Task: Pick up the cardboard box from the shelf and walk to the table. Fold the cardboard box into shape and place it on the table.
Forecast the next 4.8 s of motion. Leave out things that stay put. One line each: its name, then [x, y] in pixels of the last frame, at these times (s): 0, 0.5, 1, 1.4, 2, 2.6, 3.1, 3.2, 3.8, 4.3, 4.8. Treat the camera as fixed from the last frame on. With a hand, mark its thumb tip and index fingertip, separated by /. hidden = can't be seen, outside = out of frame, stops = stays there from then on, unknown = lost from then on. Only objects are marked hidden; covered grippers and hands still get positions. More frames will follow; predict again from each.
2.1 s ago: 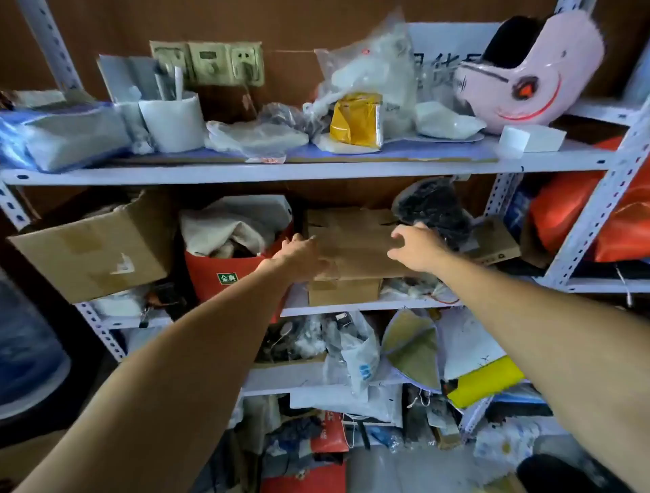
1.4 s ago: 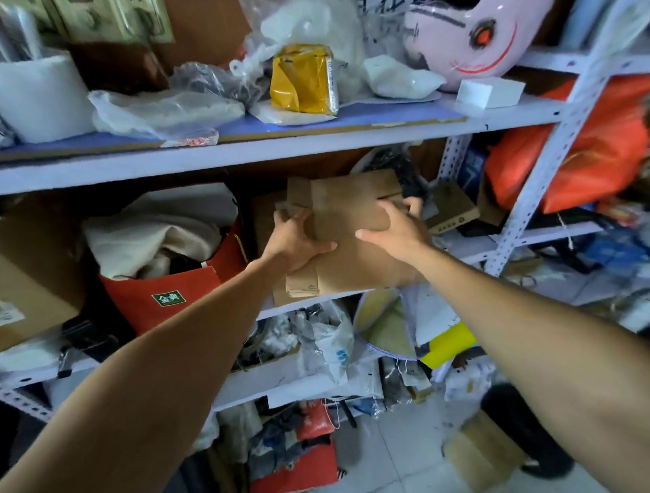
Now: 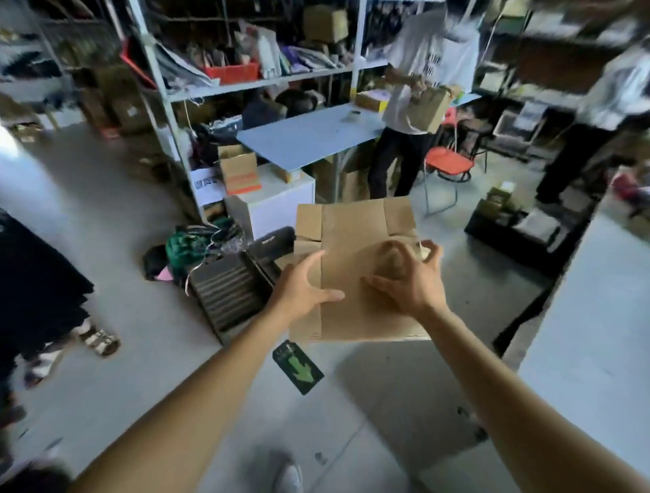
small brown cardboard box: [357, 270] [441, 222] [495, 193] [540, 177] outside outside outside outside outside outside outside
left hand: [351, 297]/[327, 250] [424, 234]/[424, 193] [480, 203]/[483, 173] [526, 183]/[536, 161] outside outside outside outside outside outside outside
right hand: [367, 279]/[387, 246] [435, 245]/[473, 221] [490, 207]/[526, 193] [534, 187]/[572, 181] outside outside outside outside outside outside outside

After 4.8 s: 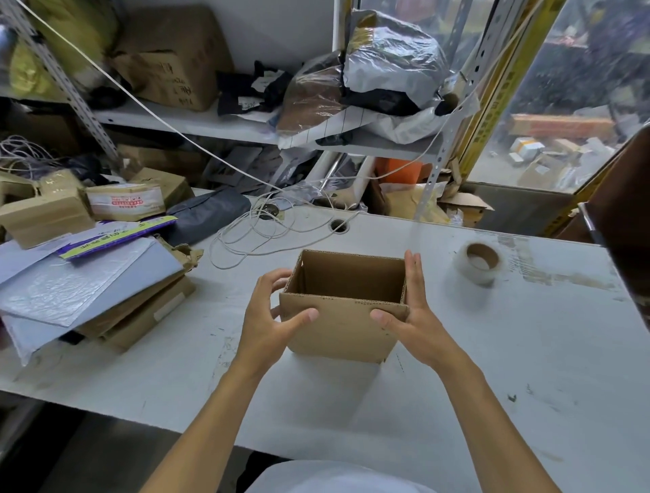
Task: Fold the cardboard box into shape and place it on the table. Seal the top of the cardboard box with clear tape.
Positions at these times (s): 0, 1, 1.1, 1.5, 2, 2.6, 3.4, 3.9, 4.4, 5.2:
small brown cardboard box: [343, 307] [358, 312] [359, 312] [362, 304] [349, 303] [354, 304] [364, 292] [361, 295] [348, 318] [348, 318]
roll of clear tape: [478, 262] [478, 262] [478, 262] [478, 262] [478, 262] [478, 262] [479, 257] [392, 239] [358, 250] [341, 263]
left hand: [317, 309]/[293, 268] [328, 294]/[304, 259] [329, 295]/[329, 267] [341, 291]/[342, 277] [327, 287]/[327, 275] [330, 289]/[332, 276] [334, 292]/[338, 274] [332, 290]/[334, 274] [374, 258]/[353, 204] [353, 267]/[328, 212]
right hand: [367, 311]/[404, 250] [387, 301]/[413, 271] [387, 297]/[402, 273] [397, 289]/[396, 281] [382, 285]/[383, 278] [389, 287]/[391, 279] [477, 271]/[470, 259] [393, 259]/[393, 246] [364, 270]/[366, 252] [348, 280]/[347, 274]

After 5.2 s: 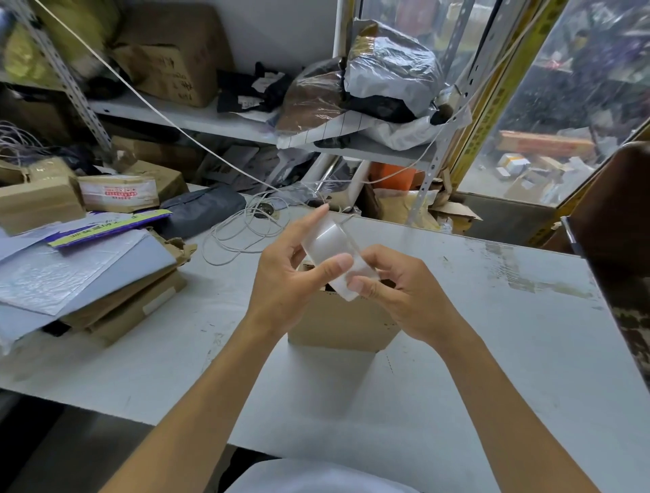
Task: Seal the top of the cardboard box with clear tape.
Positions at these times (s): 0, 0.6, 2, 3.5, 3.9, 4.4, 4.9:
roll of clear tape: [338, 258] [342, 252] [332, 262] [382, 252] [403, 269] [403, 269] [393, 257]
left hand: [352, 259]/[328, 207] [340, 242]/[321, 204] [305, 231]/[311, 224] [327, 233]/[328, 236] [309, 249]/[306, 254] [311, 254]/[309, 257] [313, 251]/[312, 257]
right hand: [347, 272]/[345, 268] [352, 267]/[351, 251] [333, 293]/[331, 253] [363, 253]/[360, 221] [384, 295]/[383, 240] [406, 289]/[412, 263] [397, 256]/[412, 231]

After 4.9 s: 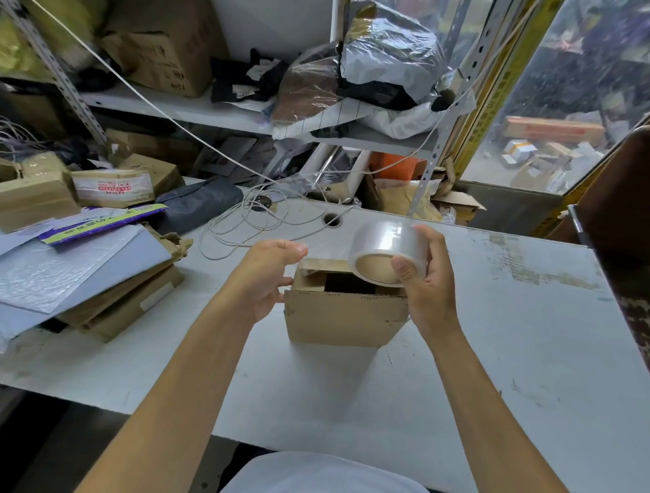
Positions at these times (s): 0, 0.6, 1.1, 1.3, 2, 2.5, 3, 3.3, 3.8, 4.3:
roll of clear tape: [388, 253] [377, 259] [376, 254] [383, 249] [379, 256] [371, 258] [374, 256] [375, 254] [358, 251] [381, 260]
left hand: [307, 247]/[306, 253] [295, 253]/[295, 262] [292, 249]/[299, 258] [300, 245]/[304, 255] [297, 259]/[303, 272] [288, 265]/[297, 269] [285, 269]/[291, 275] [289, 267]/[292, 277] [287, 268]/[296, 278] [294, 273]/[300, 280]
right hand: [393, 252]/[409, 225] [378, 257]/[395, 235] [381, 248]/[390, 249] [395, 246]/[396, 245] [395, 254]/[403, 250] [377, 258]/[385, 264] [383, 252]/[389, 262] [385, 252]/[393, 260] [389, 261]/[391, 248] [394, 257]/[392, 254]

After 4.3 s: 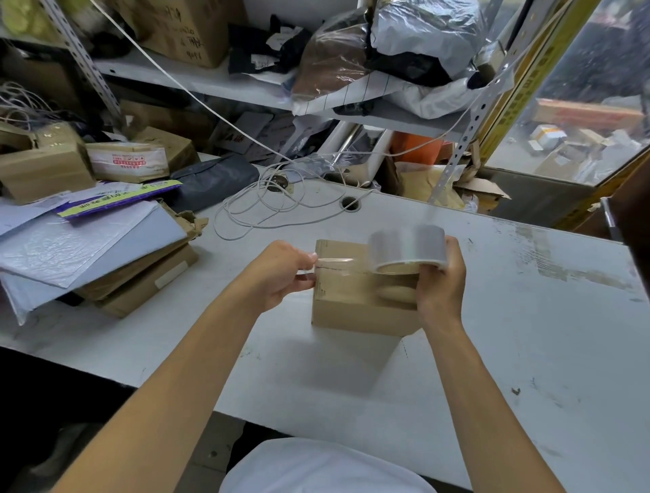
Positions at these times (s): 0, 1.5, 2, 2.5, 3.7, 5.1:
small brown cardboard box: [364, 290] [366, 294] [368, 294] [376, 292] [353, 287] [318, 285]
roll of clear tape: [407, 250] [365, 252] [374, 253] [444, 270] [458, 250] [454, 275]
left hand: [314, 259]/[320, 267] [317, 265]/[329, 298] [340, 252]/[317, 231] [342, 253]/[321, 232] [320, 249]/[308, 229] [341, 248]/[336, 248]
right hand: [422, 248]/[420, 244] [406, 271]/[404, 235] [399, 277]/[406, 240] [457, 278]/[454, 238] [447, 276]/[448, 235] [426, 298]/[431, 263]

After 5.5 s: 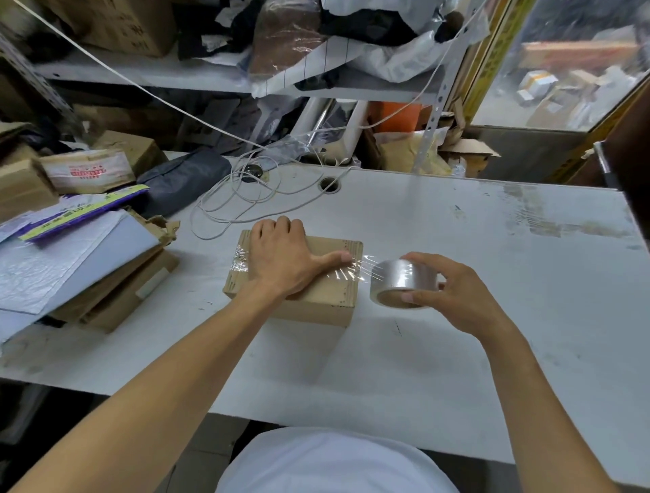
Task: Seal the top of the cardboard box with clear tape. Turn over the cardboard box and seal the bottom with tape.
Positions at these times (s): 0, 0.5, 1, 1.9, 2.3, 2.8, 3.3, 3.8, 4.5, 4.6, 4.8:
small brown cardboard box: [297, 278] [294, 278] [287, 282] [282, 280] [282, 281] [281, 280] [281, 280] [281, 280] [320, 326] [325, 327] [345, 328]
roll of clear tape: [403, 283] [392, 287] [386, 296] stops
small white oval cutter: hidden hidden hidden [378, 273] [371, 277] [387, 271] [393, 297] [415, 275] [421, 282] stops
left hand: [352, 254]/[295, 238] [353, 261]/[298, 238] [348, 259]/[336, 239] [341, 259]/[325, 242] [340, 259]/[325, 241] [341, 259]/[325, 240] [340, 259]/[325, 241] [340, 258]/[325, 241] [323, 264]/[322, 241] [324, 266]/[329, 251] [329, 268]/[328, 265]
right hand: [403, 295]/[402, 258] [382, 301]/[385, 266] [395, 285]/[400, 254] [378, 273]/[380, 266] [367, 274]/[371, 270] [387, 267]/[387, 266] [394, 294]/[395, 292] [419, 276]/[428, 280] [331, 275]/[336, 247] [331, 277]/[332, 250] [339, 280]/[334, 259]

